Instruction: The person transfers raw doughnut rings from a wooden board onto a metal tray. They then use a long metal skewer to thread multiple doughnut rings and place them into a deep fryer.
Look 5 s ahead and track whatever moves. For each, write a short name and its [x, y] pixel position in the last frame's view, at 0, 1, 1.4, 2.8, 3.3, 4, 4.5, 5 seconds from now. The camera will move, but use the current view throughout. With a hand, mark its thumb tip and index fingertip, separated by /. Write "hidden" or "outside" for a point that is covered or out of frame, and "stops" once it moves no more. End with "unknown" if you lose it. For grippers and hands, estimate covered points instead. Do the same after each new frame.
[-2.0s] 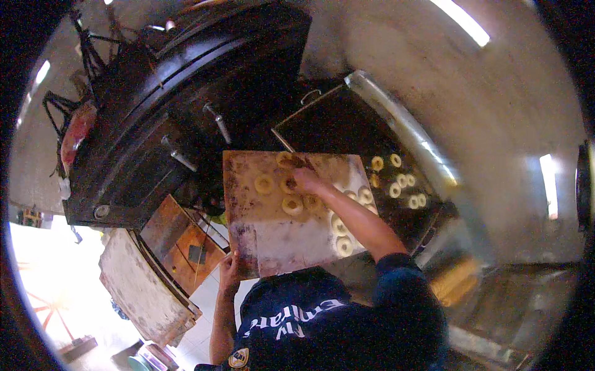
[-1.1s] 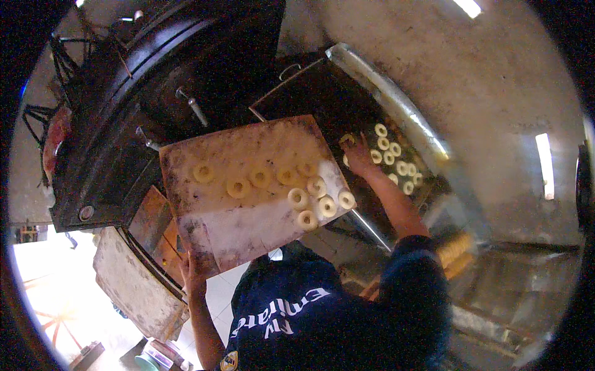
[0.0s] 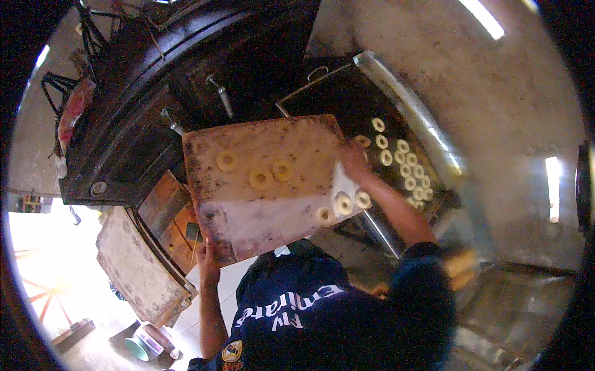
pale stained wooden board: [270, 185] [236, 200] [245, 204] [261, 226] [182, 316] outside stops
raw doughnut ring: [324, 215] [324, 215] [324, 215] [310, 256] hidden hidden hidden hidden
left hand: [208, 237]/[220, 243] [203, 243]/[214, 253] [219, 241]/[230, 248] [196, 231]/[208, 241] [190, 328]/[183, 317] [206, 243]/[213, 237] [284, 315]/[284, 311] [311, 361]/[302, 353]
right hand: [334, 163]/[329, 152] [335, 163]/[334, 155] [242, 165]/[247, 151] [321, 218]/[319, 204] [340, 170]/[344, 156] [163, 301]/[158, 285] [303, 356]/[312, 352] outside

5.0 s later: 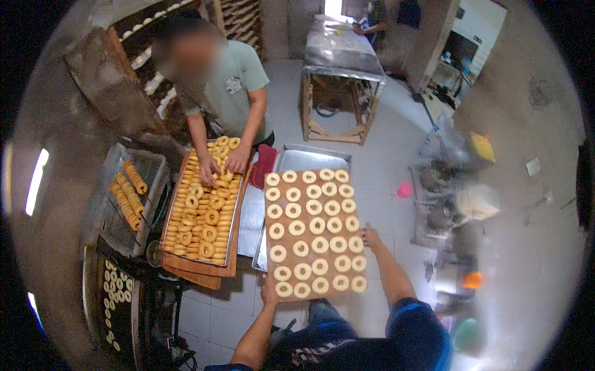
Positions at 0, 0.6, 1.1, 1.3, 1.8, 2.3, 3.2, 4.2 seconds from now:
reddish-brown wooden board: [314, 234] [246, 259] [155, 345] [155, 345] [186, 346] [184, 361] stops
left hand: [256, 277]/[266, 280] [219, 343]/[231, 331] outside outside outside outside outside outside
right hand: [357, 215]/[350, 223] [306, 235]/[294, 238] [176, 319]/[176, 320] [164, 310]/[165, 309] [145, 309]/[139, 308] [140, 314]/[138, 316] [139, 325]/[135, 321] [167, 355]/[164, 358]

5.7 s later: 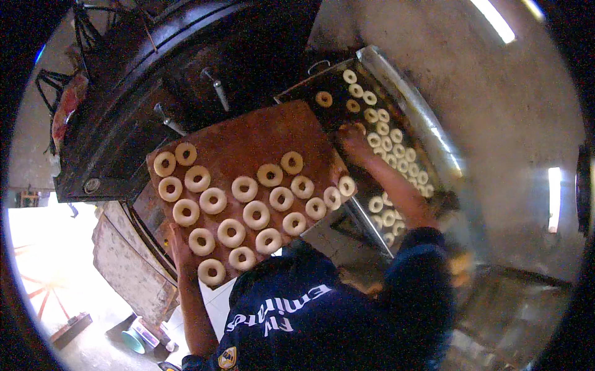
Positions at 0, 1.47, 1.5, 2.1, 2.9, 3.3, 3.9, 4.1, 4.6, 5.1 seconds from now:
reddish-brown wooden board: [249, 190] [249, 190] [247, 191] [243, 189] [239, 194] [252, 181] [254, 181] [257, 178] [249, 181] [243, 184]
left hand: [172, 220]/[191, 214] [169, 224]/[184, 216] [166, 224]/[184, 217] [169, 224]/[182, 216] [164, 234]/[177, 223] [179, 217]/[194, 207] [182, 210]/[197, 202] [181, 208]/[195, 202] [175, 212]/[190, 204] [173, 219]/[179, 210]
right hand: [341, 157]/[336, 141] [347, 172]/[343, 158] [349, 167]/[346, 153] [350, 161]/[350, 151] [328, 144]/[329, 128] [280, 170]/[290, 156] [268, 200]/[257, 180] [283, 183]/[272, 168] [295, 201]/[293, 185] [322, 171]/[332, 156]

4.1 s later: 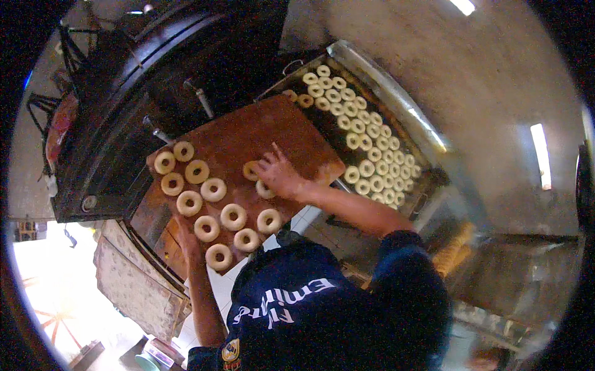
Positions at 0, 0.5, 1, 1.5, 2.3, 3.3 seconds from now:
reddish-brown wooden board: [244, 178] [237, 182] [232, 186] [240, 177] [231, 195] [238, 197]
left hand: [176, 216]/[189, 209] [171, 221]/[184, 212] [170, 228]/[174, 219] [184, 218]/[198, 212] [177, 237]/[186, 228] [191, 244]/[188, 234]
right hand: [269, 179]/[256, 166] [284, 194]/[279, 180] [304, 163]/[311, 147] [247, 233]/[235, 219] [262, 175]/[251, 159] [208, 166]/[212, 151]

